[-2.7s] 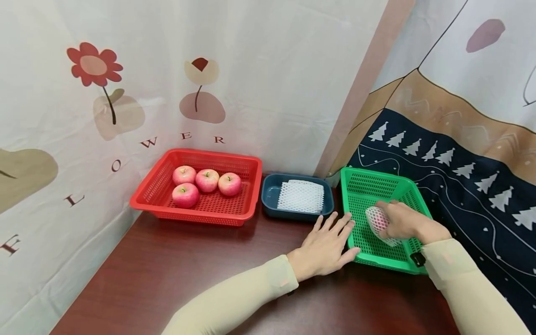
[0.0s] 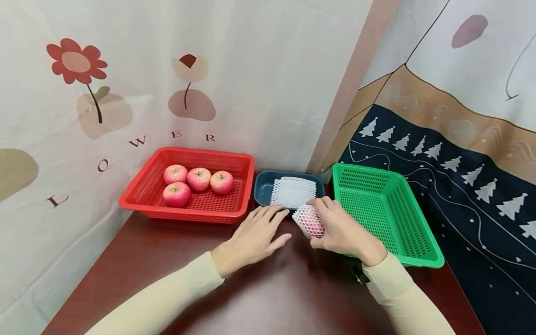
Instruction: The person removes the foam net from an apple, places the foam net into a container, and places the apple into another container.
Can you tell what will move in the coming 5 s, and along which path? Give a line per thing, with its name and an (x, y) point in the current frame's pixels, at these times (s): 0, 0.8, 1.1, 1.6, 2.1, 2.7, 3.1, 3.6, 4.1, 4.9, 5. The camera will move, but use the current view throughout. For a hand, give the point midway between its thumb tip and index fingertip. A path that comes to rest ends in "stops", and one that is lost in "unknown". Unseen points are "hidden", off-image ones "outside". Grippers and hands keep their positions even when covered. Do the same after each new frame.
red apple: (312, 222) (295, 235) (288, 241) (287, 240) (288, 238) (288, 239) (288, 235) (289, 234) (289, 237) (282, 235) (281, 235)
white foam net: (309, 221) (293, 234) (286, 240) (286, 240) (287, 238) (286, 238) (286, 235) (287, 234) (288, 235) stops
left hand: (282, 225) (271, 227) (267, 229) (262, 231) (260, 232) (259, 235) (260, 234) (264, 230) (273, 234) (281, 236) (281, 236)
right hand: (303, 222) (286, 237) (279, 241) (277, 239) (280, 237) (279, 237) (279, 234) (278, 234) (278, 234) (277, 230) (278, 229)

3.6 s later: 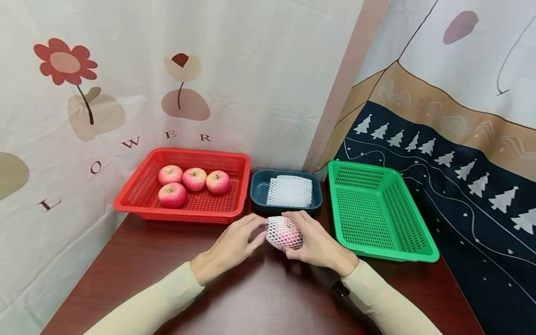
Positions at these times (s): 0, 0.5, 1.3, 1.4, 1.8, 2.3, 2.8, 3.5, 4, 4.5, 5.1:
red apple: (286, 233) (286, 235) (279, 234) (278, 234) (277, 230) (273, 224) (273, 224) (271, 223) (273, 226) stops
left hand: (261, 229) (270, 233) (278, 235) (279, 235) (278, 231) (270, 225) (271, 224) (266, 225) (267, 229) stops
right hand: (275, 233) (275, 233) (275, 228) (275, 228) (275, 226) (280, 227) (286, 224) (283, 223) (273, 226) (274, 224) (280, 222)

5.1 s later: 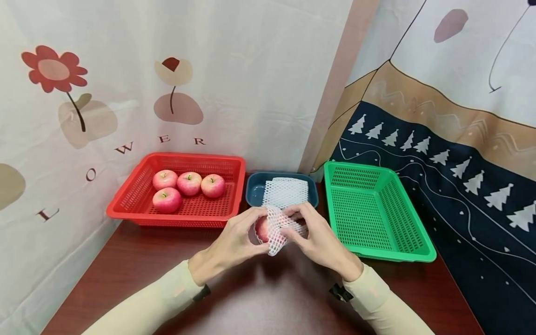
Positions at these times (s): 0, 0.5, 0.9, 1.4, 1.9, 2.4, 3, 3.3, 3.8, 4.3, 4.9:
red apple: (271, 229) (273, 229) (274, 229) (277, 225) (276, 224) (273, 222) (272, 220) (271, 221) (268, 218) stops
white foam net: (281, 229) (282, 229) (282, 229) (284, 225) (282, 226) (279, 223) (280, 222) (278, 224) (274, 220) stops
left hand: (264, 231) (266, 234) (267, 233) (270, 229) (268, 228) (266, 225) (260, 220) (263, 226) (259, 221) stops

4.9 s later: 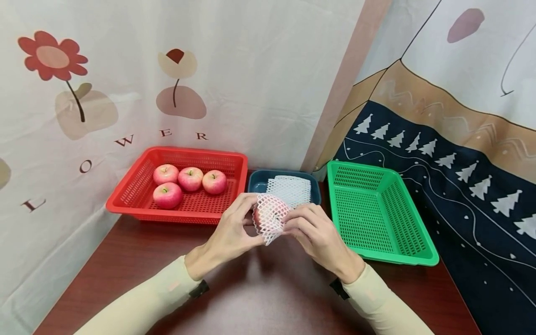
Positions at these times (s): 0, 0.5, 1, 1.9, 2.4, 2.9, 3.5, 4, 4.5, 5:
right hand: (276, 230) (275, 230) (276, 215) (283, 212) (274, 219) (274, 219) (275, 217) (275, 224) (280, 218) (277, 221)

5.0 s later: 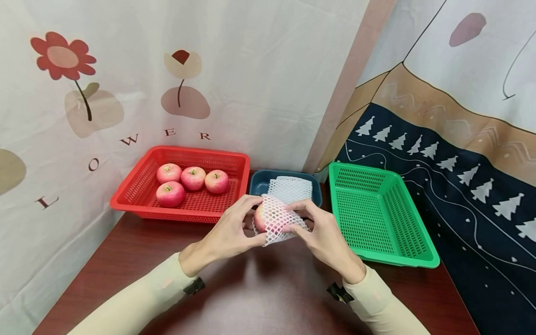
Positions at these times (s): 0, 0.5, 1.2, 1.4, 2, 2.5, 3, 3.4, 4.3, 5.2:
red apple: (270, 218) (269, 217) (265, 211) (262, 208) (258, 207) (258, 211) (258, 214) (254, 213) (248, 203) (230, 187)
white foam net: (281, 220) (285, 220) (291, 219) (292, 224) (306, 210) (299, 180) (289, 177) (285, 187) stops
left hand: (260, 219) (263, 220) (260, 213) (257, 209) (253, 205) (254, 211) (259, 215) (256, 214) (250, 203) (227, 186)
right hand: (278, 221) (283, 221) (292, 219) (295, 219) (306, 198) (303, 173) (287, 167) (278, 183) (276, 196) (285, 185)

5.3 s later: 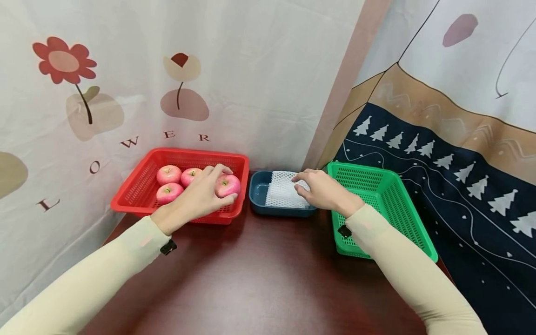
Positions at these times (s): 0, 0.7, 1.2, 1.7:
red apple: (228, 187) (216, 185) (205, 193) (202, 199)
left hand: (225, 187) (213, 186) (203, 192) (201, 197)
right hand: (286, 186) (315, 191) (328, 192) (339, 194)

